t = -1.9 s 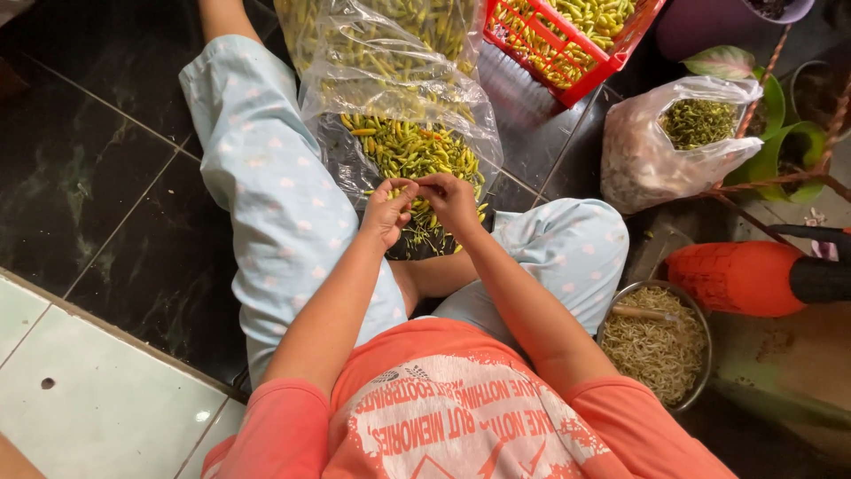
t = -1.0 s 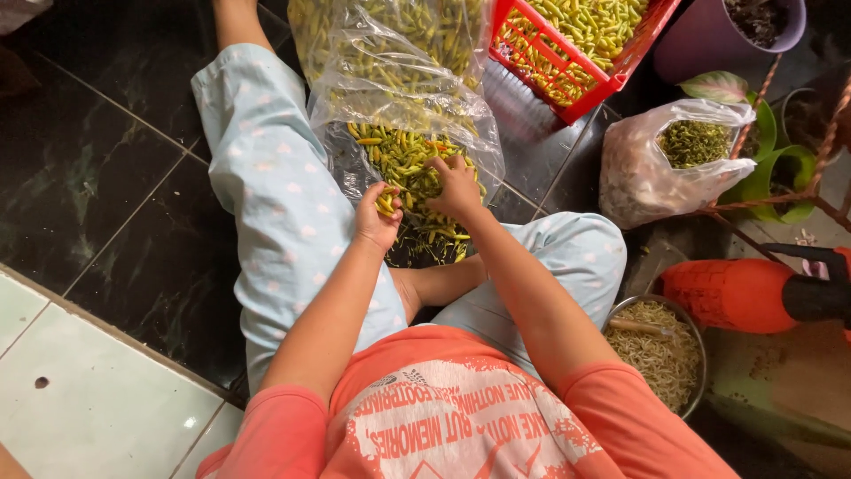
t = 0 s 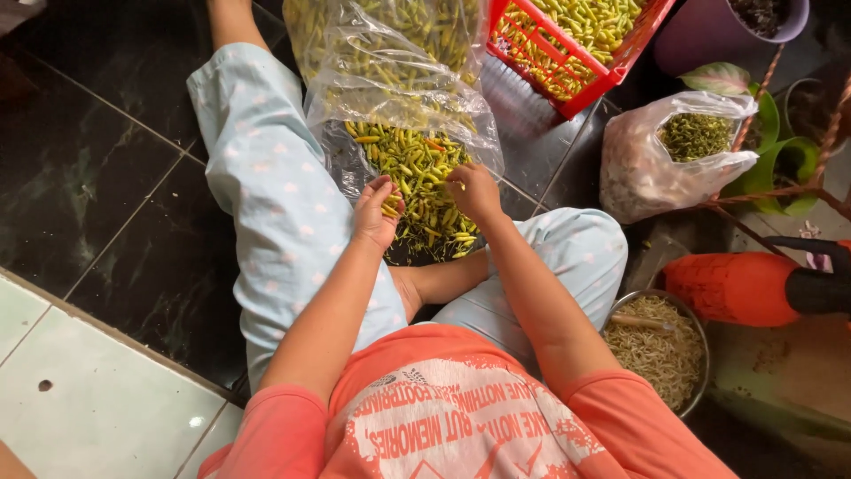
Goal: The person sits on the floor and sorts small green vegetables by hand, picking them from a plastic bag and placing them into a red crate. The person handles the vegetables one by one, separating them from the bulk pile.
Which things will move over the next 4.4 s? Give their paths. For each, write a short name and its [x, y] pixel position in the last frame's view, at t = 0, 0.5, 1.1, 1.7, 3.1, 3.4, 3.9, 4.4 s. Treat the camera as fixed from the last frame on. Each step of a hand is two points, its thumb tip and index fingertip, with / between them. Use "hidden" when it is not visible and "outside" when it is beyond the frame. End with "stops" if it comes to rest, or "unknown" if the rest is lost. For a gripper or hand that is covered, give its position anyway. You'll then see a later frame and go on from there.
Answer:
handful of yellow-green chilies: [390, 205] [401, 219] [397, 215] [402, 215] [395, 208] [398, 216] [406, 210] [376, 199]
left hand: [391, 184]/[387, 177] [424, 197]/[417, 195] [408, 189]/[411, 183] [417, 192]/[415, 193] [399, 179]/[399, 184] [411, 188]/[404, 190] [424, 206]/[419, 198] [376, 182]/[373, 169]
right hand: [447, 184]/[447, 179] [426, 190]/[427, 185] [452, 199]/[453, 187] [419, 193]/[420, 190] [430, 186]/[419, 176] [423, 185]/[430, 177] [420, 197]/[422, 194] [404, 180]/[392, 173]

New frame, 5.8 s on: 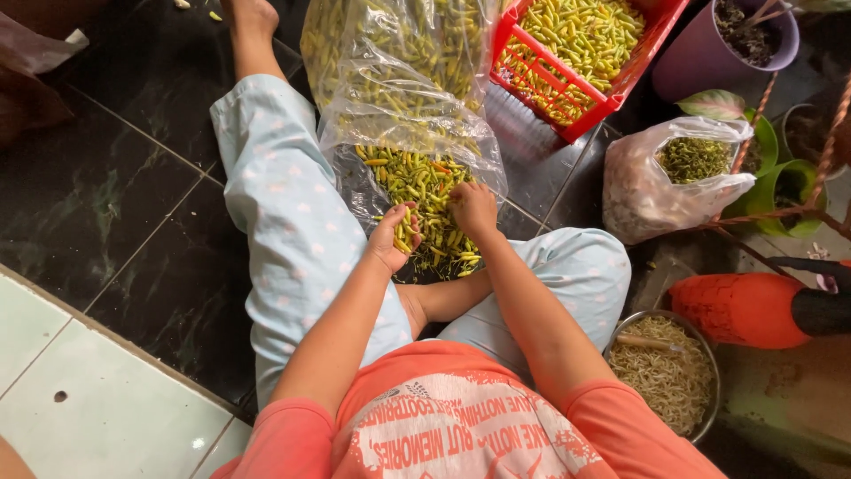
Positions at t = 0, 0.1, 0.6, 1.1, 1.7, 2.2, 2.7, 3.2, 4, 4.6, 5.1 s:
handful of yellow-green chilies: [403, 233] [402, 234] [411, 235] [400, 227] [404, 226] [434, 226] [510, 155] hidden hidden hidden hidden
left hand: [405, 205]/[412, 206] [402, 201]/[408, 205] [425, 210]/[422, 207] [414, 203]/[411, 199] [408, 197]/[405, 198] [433, 211]/[446, 204] [390, 207]/[405, 191] [389, 248]/[381, 225] [416, 222]/[413, 212] [407, 210]/[408, 204] [430, 220]/[430, 208]
right hand: [450, 204]/[452, 197] [447, 205]/[451, 199] [434, 200]/[436, 197] [414, 218]/[419, 218] [427, 198]/[425, 194] [437, 199]/[422, 189] [520, 138]/[511, 132] [474, 219]/[485, 201] [439, 217]/[444, 197] [450, 216]/[449, 206] [429, 222]/[433, 212]

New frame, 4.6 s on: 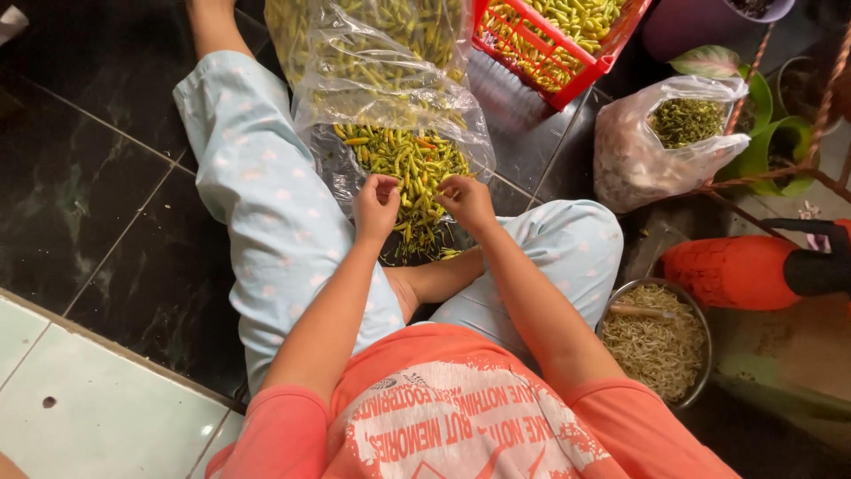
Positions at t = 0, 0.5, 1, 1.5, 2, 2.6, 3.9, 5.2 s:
handful of yellow-green chilies: hidden [420, 193] [412, 203] [411, 211] [401, 208] [405, 203] [393, 206] [395, 207]
left hand: [395, 190]/[395, 183] [419, 199]/[419, 186] [425, 199]/[420, 198] [431, 210]/[428, 206] [412, 197]/[407, 196] [421, 192]/[415, 191] [407, 205]/[399, 196] [417, 205]/[405, 198]
right hand: [439, 193]/[438, 184] [418, 201]/[422, 191] [421, 198]/[424, 192] [429, 195]/[431, 202] [430, 202]/[434, 200] [423, 191]/[421, 183] [427, 214]/[429, 211] [416, 203]/[419, 202]

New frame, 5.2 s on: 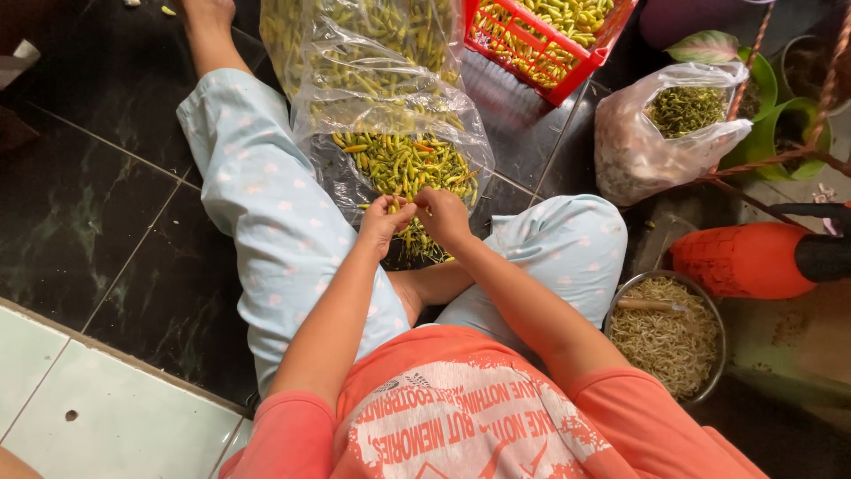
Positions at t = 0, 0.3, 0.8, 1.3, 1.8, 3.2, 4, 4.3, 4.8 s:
handful of yellow-green chilies: [395, 210] [398, 212] [390, 212] [397, 212] [388, 209] [382, 208] [366, 196] [366, 202] [388, 207]
left hand: [416, 206]/[404, 200] [407, 201]/[403, 199] [396, 197]/[397, 193] [415, 202]/[411, 198] [394, 188]/[393, 188] [380, 184]/[387, 188] [366, 170]/[368, 165] [365, 175]/[365, 177] [412, 200]/[408, 195]
right hand: [414, 205]/[417, 204] [410, 203]/[411, 203] [427, 188]/[423, 184] [412, 192]/[415, 192] [424, 195]/[414, 190] [416, 168]/[415, 169] [405, 187]/[394, 181] [399, 175]/[396, 176] [410, 194]/[412, 197]

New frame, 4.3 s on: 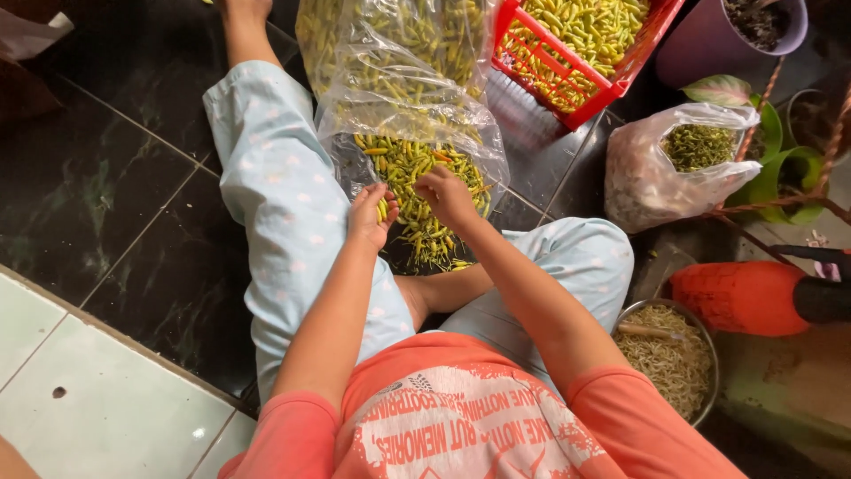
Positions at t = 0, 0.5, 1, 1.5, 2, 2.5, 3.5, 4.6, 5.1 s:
handful of yellow-green chilies: [382, 209] [403, 216] [395, 221] [405, 226] [399, 224] [401, 224] [399, 217] [416, 225] [410, 221]
left hand: [383, 183]/[383, 185] [428, 212]/[424, 206] [403, 194]/[406, 193] [423, 202]/[416, 198] [403, 191]/[407, 196] [410, 190]/[409, 194] [396, 186]/[401, 197] [434, 226]/[436, 222] [416, 205]/[420, 198]
right hand: [417, 186]/[415, 186] [426, 205]/[427, 209] [434, 184]/[435, 177] [431, 198]/[433, 195] [434, 174]/[432, 172] [414, 195]/[425, 198] [462, 200]/[463, 192] [435, 220]/[439, 223] [456, 213]/[452, 208]

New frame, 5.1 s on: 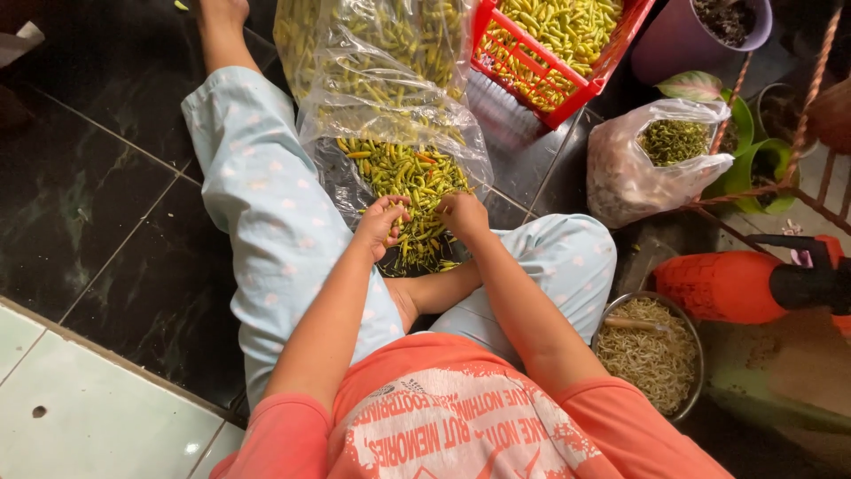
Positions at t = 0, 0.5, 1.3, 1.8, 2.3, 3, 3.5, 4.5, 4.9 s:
handful of yellow-green chilies: [396, 224] [397, 221] [392, 223] [397, 228] [401, 231] [393, 214] [383, 216] [410, 212] [429, 228]
left hand: [402, 208]/[406, 201] [412, 204]/[410, 203] [403, 197]/[397, 197] [407, 199]/[406, 205] [418, 204]/[414, 211] [412, 199]/[407, 200] [381, 188]/[385, 193] [408, 191]/[412, 195] [445, 225]/[447, 217]
right hand: [442, 215]/[438, 210] [415, 203]/[419, 201] [447, 217]/[451, 219] [411, 210]/[413, 212] [419, 193]/[417, 196] [413, 204]/[416, 202] [411, 234]/[416, 230] [420, 197]/[411, 196] [429, 201]/[419, 201]

